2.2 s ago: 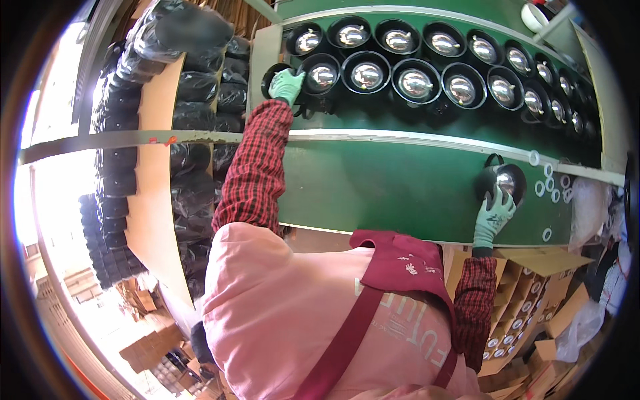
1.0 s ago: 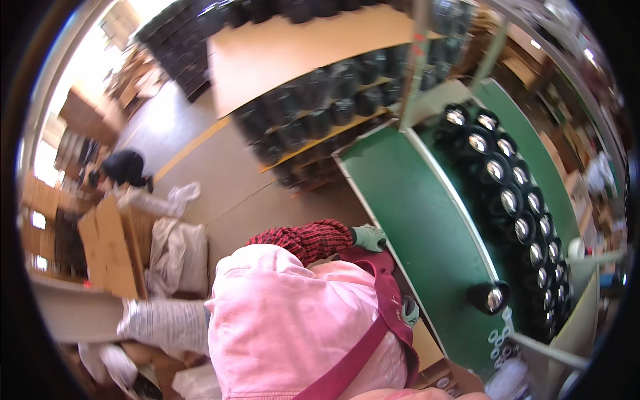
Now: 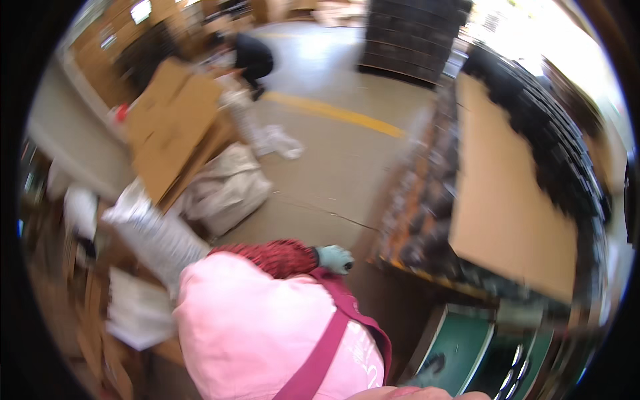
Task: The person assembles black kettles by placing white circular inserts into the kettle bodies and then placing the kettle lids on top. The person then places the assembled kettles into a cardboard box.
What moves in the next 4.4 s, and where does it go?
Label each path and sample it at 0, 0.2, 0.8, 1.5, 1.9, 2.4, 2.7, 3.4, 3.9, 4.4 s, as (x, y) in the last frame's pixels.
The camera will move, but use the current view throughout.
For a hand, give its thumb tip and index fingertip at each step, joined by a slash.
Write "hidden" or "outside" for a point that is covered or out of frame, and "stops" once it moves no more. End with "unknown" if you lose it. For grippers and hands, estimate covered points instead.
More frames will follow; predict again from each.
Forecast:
bunch of black kettle shells: hidden hidden (509, 70) (506, 98) (510, 111) (508, 104) (513, 115) (542, 223) outside outside
bunch of black kettle shells: hidden hidden (544, 125) (533, 148) (531, 148) (532, 152) (526, 151) (500, 301) outside outside
left hand: (345, 275)/(347, 268) (372, 230)/(372, 222) (477, 55)/(478, 44) (511, 87)/(529, 85) (521, 97)/(524, 101) (516, 93)/(525, 100) (519, 103)/(533, 110) (556, 209)/(582, 225) outside outside
right hand: (437, 361)/(440, 358) (480, 335)/(487, 331) (547, 140)/(563, 146) (539, 135)/(559, 158) (540, 142)/(558, 158) (540, 155)/(553, 162) (538, 153)/(549, 158) (511, 331)/(536, 332) outside outside

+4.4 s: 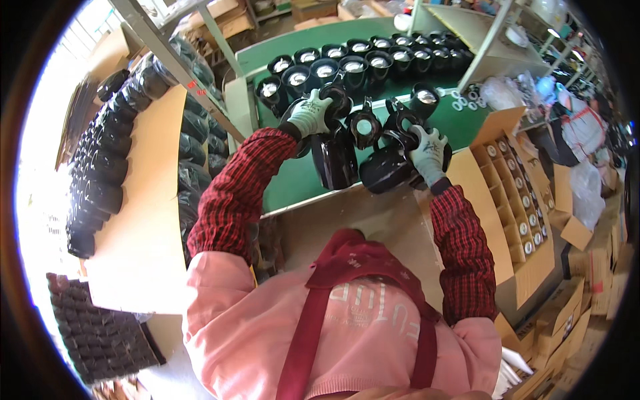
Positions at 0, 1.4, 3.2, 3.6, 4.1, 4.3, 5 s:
bunch of black kettle shells: (333, 135) (342, 119) stops
bunch of black kettle shells: (400, 155) (410, 136) hidden hidden hidden hidden hidden
black kettle shell: hidden (426, 132) hidden (421, 153) (433, 127) (442, 140) (455, 110)
silver glass liner: hidden hidden (448, 112) (473, 170) (467, 180) (466, 165) (460, 120)
left hand: (329, 133)/(332, 102) (387, 133)/(391, 117) (446, 132)/(431, 98) (418, 150)/(424, 141) (411, 121)/(418, 116) (421, 128)/(428, 121) (426, 114)/(432, 107)
right hand: (414, 150)/(414, 129) (480, 172)/(488, 170) (463, 154)/(445, 152) (484, 198)/(470, 189) (465, 200)/(461, 200) (458, 174)/(455, 167) (467, 143)/(480, 133)

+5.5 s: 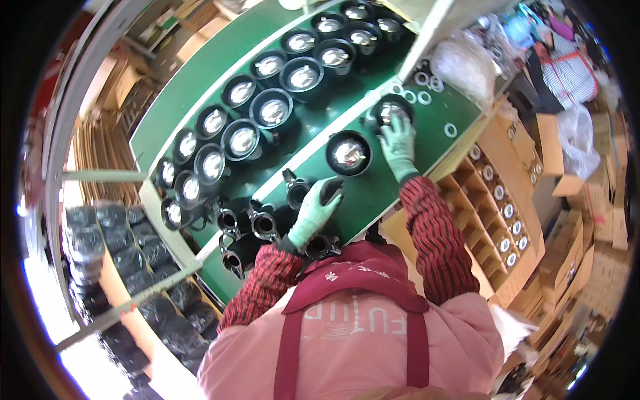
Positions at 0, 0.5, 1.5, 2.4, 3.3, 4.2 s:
black kettle with silver liner: (348, 153) (342, 154) (357, 144) stops
black kettle shell: (320, 246) hidden hidden (304, 207) (321, 228) (359, 238)
silver glass liner: hidden hidden (496, 200) (380, 233) (389, 243) hidden
left hand: (342, 196)/(339, 181) (334, 175)/(316, 162) (399, 208)/(400, 171) (341, 222)/(321, 184) (297, 224)/(305, 210) (326, 234)/(332, 210)
right hand: (380, 138)/(384, 128) (427, 212)/(431, 200) (487, 220)/(497, 209) (416, 237)/(388, 226) (398, 248)/(388, 227) (382, 242)/(387, 211)

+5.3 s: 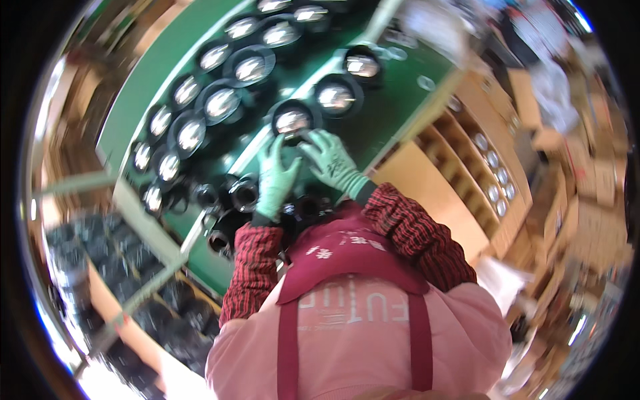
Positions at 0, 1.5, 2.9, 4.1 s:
black kettle shell: (310, 210) (330, 190) (345, 189) hidden
silver glass liner: hidden (474, 146) (470, 146) (349, 198)
left hand: (297, 161)/(281, 138) (371, 179)/(374, 164) (382, 187)/(383, 173) (359, 223)/(318, 170)
right hand: (312, 161)/(306, 145) (484, 134)/(491, 133) (466, 153)/(471, 144) (390, 205)/(372, 186)

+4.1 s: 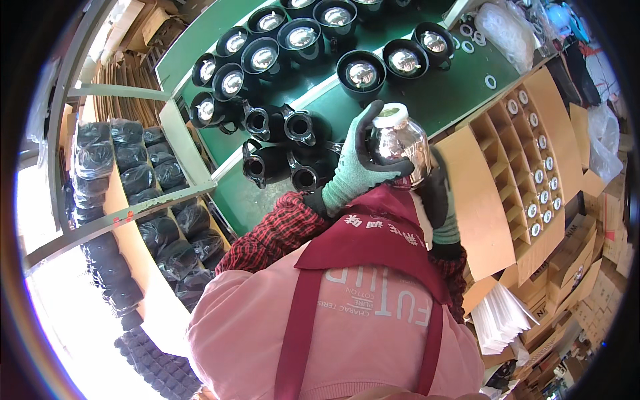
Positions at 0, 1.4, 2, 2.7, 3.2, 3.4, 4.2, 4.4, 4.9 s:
black kettle shell: hidden (397, 182) (413, 162) (393, 107) (399, 106) stops
silver glass liner: (400, 146) hidden hidden (393, 107) (400, 106) stops
silver glass liner: hidden (533, 209) (533, 209) (533, 209) (524, 212) (524, 213) (410, 170) (372, 148) (395, 173)
left hand: (405, 170)/(377, 106) (364, 168)/(377, 155) (378, 150)/(384, 133) (384, 144)/(386, 118) (399, 163)/(410, 153) (416, 165)/(427, 159) (406, 198)/(406, 137) (384, 182)/(350, 117) (305, 127)/(314, 111)
right hand: (437, 170)/(423, 150) (422, 194)/(428, 174) (437, 195)/(449, 170) (430, 145)/(436, 134) (517, 214)/(524, 217) (517, 212)/(523, 214) (428, 188)/(439, 160) (410, 166)/(401, 146) (399, 194)/(393, 185)

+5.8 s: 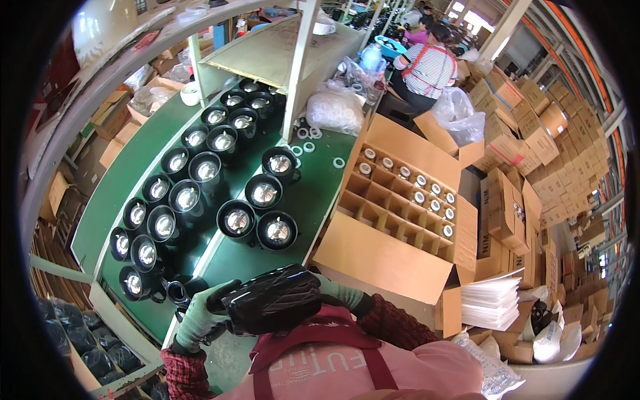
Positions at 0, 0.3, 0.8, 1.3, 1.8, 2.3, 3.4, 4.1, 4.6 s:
bunch of black kettle shells: (186, 295) (186, 295) (191, 308) (194, 313) (194, 313) (194, 313) hidden hidden hidden
black kettle shell: (272, 300) (270, 297) (236, 273) (219, 264) (210, 265) (210, 265) hidden hidden hidden
silver glass liner: hidden hidden (246, 259) (220, 262) (212, 264) (212, 264) hidden hidden hidden
left hand: (240, 312)/(237, 285) (239, 306)/(233, 282) (216, 307)/(191, 289) (154, 294)/(135, 288) (146, 306)/(141, 293) (161, 291)/(146, 279) (392, 265)/(396, 243) (388, 264)/(387, 257) (386, 267)/(387, 257)
right hand: (297, 294)/(284, 277) (304, 282)/(292, 271) (265, 286)/(259, 277) (239, 287)/(226, 274) (213, 351)/(172, 354) (294, 224)/(277, 200) (421, 269)/(437, 248) (428, 248)/(431, 238) (427, 248)/(430, 239)

